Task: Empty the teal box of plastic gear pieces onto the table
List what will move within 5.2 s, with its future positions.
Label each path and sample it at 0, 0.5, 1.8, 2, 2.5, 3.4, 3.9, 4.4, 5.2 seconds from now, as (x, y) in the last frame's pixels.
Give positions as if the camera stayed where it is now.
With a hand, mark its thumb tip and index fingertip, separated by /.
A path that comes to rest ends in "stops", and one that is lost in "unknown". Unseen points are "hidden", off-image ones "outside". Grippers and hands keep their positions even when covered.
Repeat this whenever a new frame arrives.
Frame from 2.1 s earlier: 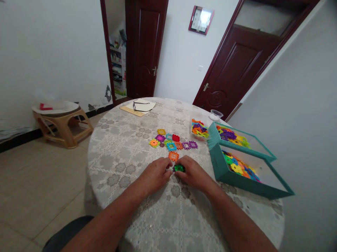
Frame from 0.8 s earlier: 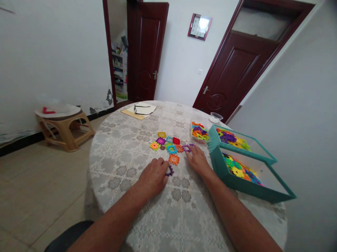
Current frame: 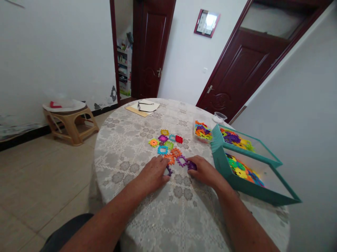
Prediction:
dark purple square gear frame: (168, 170) (166, 172) (169, 168) (169, 164) (239, 134) hidden hidden hidden hidden
purple gear pieces: (187, 163) (182, 159) (172, 168) (171, 164) (244, 134) hidden hidden hidden hidden
blue square gear frame: (163, 150) (163, 150) (163, 150) (163, 150) (163, 150) (163, 150) (163, 150) (163, 151) (166, 160)
left hand: (167, 177)/(169, 165) (164, 181)/(167, 170) (163, 171)/(172, 160) (167, 168)/(172, 160) (168, 162)/(166, 161) (163, 161)/(165, 158) (166, 167)/(168, 156) (156, 162)/(162, 153) (163, 163)/(166, 153)
right hand: (190, 171)/(186, 161) (180, 163)/(181, 156) (174, 177)/(168, 164) (174, 173)/(170, 163) (241, 138)/(239, 136) (194, 189)/(188, 182) (173, 161)/(172, 154) (170, 165)/(172, 159) (169, 164)/(170, 154)

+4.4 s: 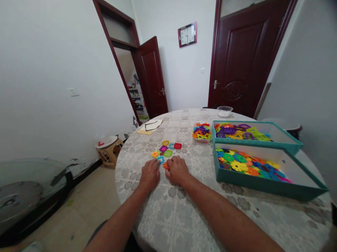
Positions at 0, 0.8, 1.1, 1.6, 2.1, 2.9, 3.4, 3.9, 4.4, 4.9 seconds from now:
orange square gear pieces: (166, 165) (164, 164) (162, 167) (164, 165) (167, 161) (176, 150) (231, 120) hidden hidden hidden
blue square gear frame: (161, 160) (160, 167) (158, 167) (162, 165) (165, 162) (173, 149) hidden hidden hidden hidden
yellow and orange gear: (155, 154) (155, 154) (155, 154) (155, 154) (158, 154) (163, 155) (166, 158) (166, 156) (170, 157) (198, 140)
left hand: (156, 170)/(161, 161) (160, 170)/(161, 160) (156, 169)/(159, 159) (154, 164)/(151, 153) (158, 156)/(157, 153) (164, 157)/(165, 153) (167, 161)/(168, 153) (166, 162)/(165, 146) (168, 161)/(167, 147) (165, 157)/(162, 144)
right hand: (167, 170)/(169, 165) (164, 169)/(165, 161) (163, 174)/(162, 167) (166, 170)/(163, 163) (168, 164)/(166, 157) (175, 155)/(174, 146) (226, 119)/(232, 114) (166, 159)/(167, 152) (169, 159)/(169, 155) (200, 142)/(198, 139)

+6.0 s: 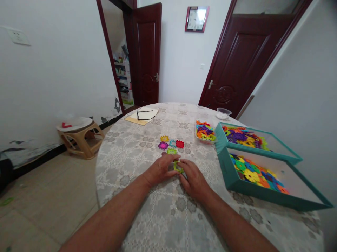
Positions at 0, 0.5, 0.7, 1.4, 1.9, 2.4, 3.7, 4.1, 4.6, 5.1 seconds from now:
lime green square gear pieces: (179, 167) (181, 166) (181, 166) (182, 167) (189, 161) (182, 166) hidden hidden hidden hidden
magenta square gear piece: (163, 146) (163, 146) (165, 149) (169, 166) (171, 160) (180, 165) hidden hidden hidden hidden
small brown gear: (164, 153) (164, 153) (164, 153) (164, 153) (164, 153) hidden (164, 165) (176, 168) hidden hidden
left hand: (179, 174)/(180, 158) (165, 154)/(164, 146) (167, 158)/(166, 152) (169, 156)/(171, 157) (170, 157)/(171, 150) (181, 168)/(181, 164) (163, 168)/(166, 167) (174, 170)/(177, 165) (163, 153)/(164, 151) (173, 161)/(173, 158)
right hand: (181, 174)/(177, 165) (184, 173)/(181, 166) (184, 172)/(181, 166) (184, 172)/(182, 166) (189, 167)/(188, 162) (180, 175)/(180, 168) (213, 148)/(210, 144) (178, 173)/(173, 168) (240, 154)/(236, 148) (186, 175)/(180, 169)

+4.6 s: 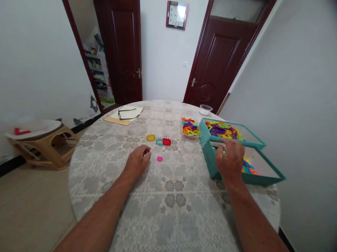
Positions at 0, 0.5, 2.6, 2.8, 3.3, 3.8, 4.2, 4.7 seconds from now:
light blue square gear frame: (159, 141) (159, 141) (159, 141) (159, 141) (160, 141) (167, 149) (168, 152) (172, 166)
red square gear piece: (166, 141) (166, 141) (166, 141) (166, 141) (167, 141) (174, 147) (174, 148) (178, 162)
left hand: (150, 153)/(151, 152) (161, 160)/(161, 158) (199, 149)/(203, 148) (162, 143)/(164, 139) (162, 147)/(161, 138) (167, 156)/(168, 144) (169, 155)/(172, 150) (173, 170)/(178, 163)
right hand: (221, 146)/(218, 141) (175, 172)/(168, 168) unknown

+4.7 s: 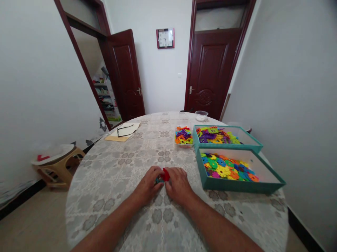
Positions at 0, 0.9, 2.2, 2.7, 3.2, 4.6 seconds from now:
yellow square gear frame: hidden (150, 171) (158, 179) (163, 180) (158, 173) (156, 154)
light blue square gear frame: (159, 180) (152, 161) (160, 172) (159, 176) (152, 172) (159, 162)
red square gear piece: (166, 174) (172, 166) (167, 173) (168, 172) (155, 167) (154, 149)
left hand: (162, 183)/(167, 175) (151, 161)/(155, 161) (161, 174)/(159, 170) (163, 176)/(161, 163) (156, 170)/(156, 166) (154, 160)/(158, 152)
right hand: (169, 182)/(165, 170) (174, 170)/(170, 163) (167, 179)/(164, 169) (169, 178)/(164, 169) (171, 176)/(168, 164) (169, 178)/(165, 174)

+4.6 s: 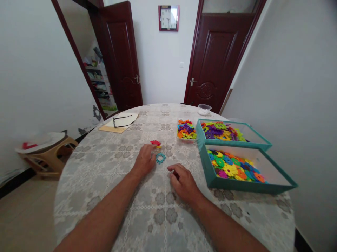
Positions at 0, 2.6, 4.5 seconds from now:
light teal box of gear pieces: (232, 135) (234, 133) (115, 237)
red square gear piece: (155, 143) hidden (152, 150)
left hand: (154, 155)/(159, 146) (206, 136)/(204, 140) outside/(40, 235)

